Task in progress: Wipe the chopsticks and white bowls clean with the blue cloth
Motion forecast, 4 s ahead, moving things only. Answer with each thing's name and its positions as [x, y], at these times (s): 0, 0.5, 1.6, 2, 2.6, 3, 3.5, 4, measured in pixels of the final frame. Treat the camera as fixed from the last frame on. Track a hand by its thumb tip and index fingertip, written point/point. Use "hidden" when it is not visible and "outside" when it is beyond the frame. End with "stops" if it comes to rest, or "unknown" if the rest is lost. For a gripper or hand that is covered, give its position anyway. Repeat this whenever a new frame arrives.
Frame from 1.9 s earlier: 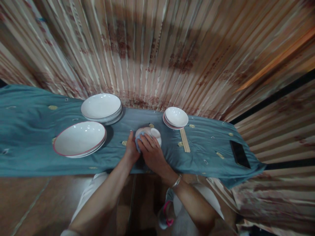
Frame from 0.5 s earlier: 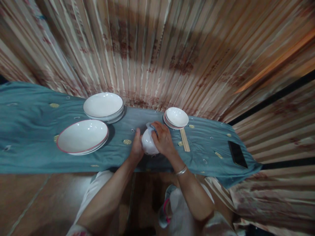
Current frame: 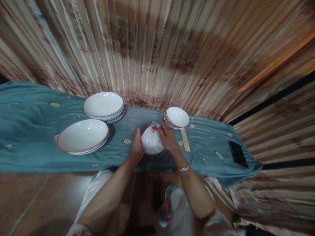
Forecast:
blue cloth: [157, 125] [161, 128] [161, 141] [160, 143] [157, 144] [152, 146] [145, 144] [142, 139]
left hand: [139, 128]/[152, 127] [138, 130]/[151, 127] [136, 131]/[144, 128] [136, 131]/[143, 128] [136, 132]/[142, 129] [136, 133]/[143, 128] [136, 132]/[146, 130] [137, 131]/[146, 131]
right hand: [159, 128]/[155, 124] [163, 130]/[159, 127] [163, 138]/[162, 133] [158, 146]/[163, 136] [152, 156]/[159, 141] [150, 160]/[153, 145] [147, 158]/[142, 147] [145, 152]/[139, 141]

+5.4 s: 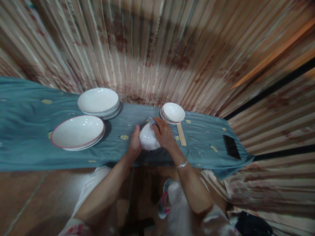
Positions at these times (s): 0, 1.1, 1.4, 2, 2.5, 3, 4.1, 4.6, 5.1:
blue cloth: [152, 123] [161, 131] [162, 136] [159, 141] [156, 144] [153, 141] [139, 136] [142, 131] [149, 127]
left hand: [138, 125]/[149, 122] [134, 127]/[146, 125] [138, 130]/[143, 126] [135, 130]/[140, 125] [133, 129]/[138, 125] [133, 129]/[138, 125] [135, 129]/[142, 127] [136, 129]/[143, 125] [137, 128]/[144, 126]
right hand: [154, 125]/[151, 119] [161, 128]/[158, 129] [162, 129]/[158, 131] [160, 135]/[158, 132] [158, 142]/[159, 133] [154, 151]/[155, 137] [144, 147]/[137, 138] [147, 138]/[143, 129] [151, 128]/[147, 124]

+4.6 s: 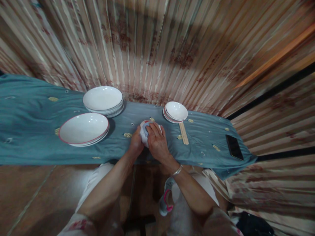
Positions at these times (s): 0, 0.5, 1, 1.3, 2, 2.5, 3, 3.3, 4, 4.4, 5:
blue cloth: [146, 128] [153, 125] [160, 133] [161, 134] [159, 145] [157, 145] [159, 133] [156, 129] [159, 142] [155, 140] [154, 136]
right hand: [150, 136]/[146, 127] [154, 126]/[150, 122] [163, 125]/[161, 129] [164, 128]/[160, 131] [162, 138]/[160, 137] [156, 140]/[154, 138] [160, 132]/[156, 127] [158, 134]/[152, 126] [161, 137]/[157, 138] [159, 137]/[153, 135] [159, 135]/[153, 128]

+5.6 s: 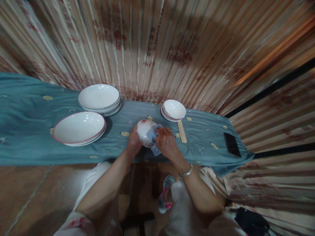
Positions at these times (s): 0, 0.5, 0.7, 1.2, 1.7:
blue cloth: [153, 136] [144, 132] [141, 132] [142, 126] [150, 127]
right hand: [159, 136]/[154, 135] [151, 138]/[144, 130] [145, 139]/[139, 132] [143, 128]/[141, 122] [152, 119]/[148, 118]

